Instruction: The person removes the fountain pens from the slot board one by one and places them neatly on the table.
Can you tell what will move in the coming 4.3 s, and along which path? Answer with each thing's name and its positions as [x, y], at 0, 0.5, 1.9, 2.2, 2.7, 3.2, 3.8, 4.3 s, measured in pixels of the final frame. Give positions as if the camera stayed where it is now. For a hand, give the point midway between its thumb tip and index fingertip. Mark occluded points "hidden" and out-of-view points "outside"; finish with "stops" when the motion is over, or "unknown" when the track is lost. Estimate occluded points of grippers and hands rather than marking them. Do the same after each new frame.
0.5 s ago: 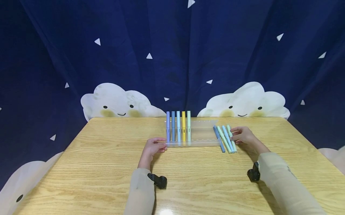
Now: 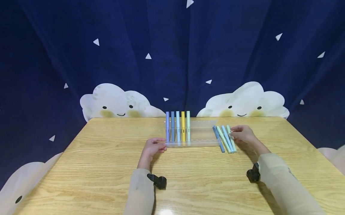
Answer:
right hand: [232, 132] [229, 128] [207, 128] [202, 128] [197, 129] [191, 130] [188, 130] [188, 129]

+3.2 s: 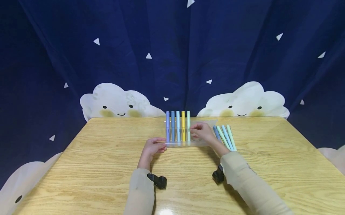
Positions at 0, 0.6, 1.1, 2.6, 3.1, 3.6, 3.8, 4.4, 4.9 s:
pale green fountain pen: [189, 126] [189, 126] [189, 126] [197, 125] [202, 126] [207, 127] [208, 127] [219, 128] [229, 128]
right hand: [192, 130] [188, 130] [188, 129] [196, 125] [201, 125] [206, 125] [209, 126] [219, 125] [229, 125]

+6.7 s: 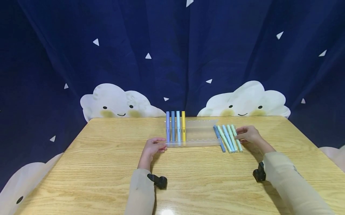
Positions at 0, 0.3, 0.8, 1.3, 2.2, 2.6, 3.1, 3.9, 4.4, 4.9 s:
right hand: [236, 134] [237, 132] [236, 127] [228, 126] [210, 127] [199, 128] [192, 127] [185, 126] stops

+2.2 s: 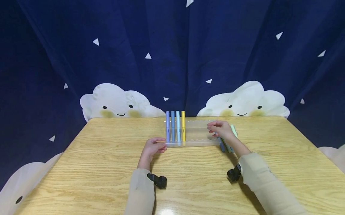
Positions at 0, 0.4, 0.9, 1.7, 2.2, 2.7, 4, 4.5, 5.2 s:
yellow fountain pen: [184, 127] [184, 127] [184, 127] [183, 127] [184, 126] [184, 126] [192, 123] [197, 123] [208, 121]
right hand: [209, 127] [199, 127] [192, 127] [185, 126] [185, 127] [186, 127] [194, 122] [198, 120] [208, 118]

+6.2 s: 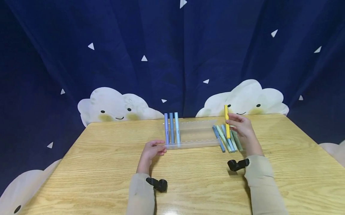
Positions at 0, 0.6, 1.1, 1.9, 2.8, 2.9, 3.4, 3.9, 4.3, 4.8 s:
yellow fountain pen: [227, 122] [241, 127] [242, 132] [241, 137] stops
right hand: [227, 117] [241, 123] [243, 128] [240, 133] [241, 132] [241, 132] [236, 127] [223, 125] [212, 126] [200, 127]

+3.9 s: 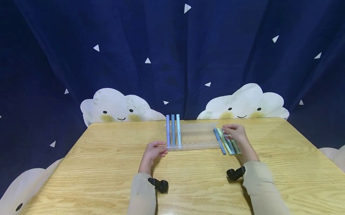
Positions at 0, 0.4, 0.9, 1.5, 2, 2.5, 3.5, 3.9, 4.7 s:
light blue fountain pen: [178, 130] [178, 130] [178, 130] [178, 130] [178, 130] [178, 130] [180, 129] [182, 127] [192, 129]
right hand: [224, 127] [213, 128] [202, 129] [188, 130] [180, 131] [178, 131] [180, 130] [182, 127] [191, 129]

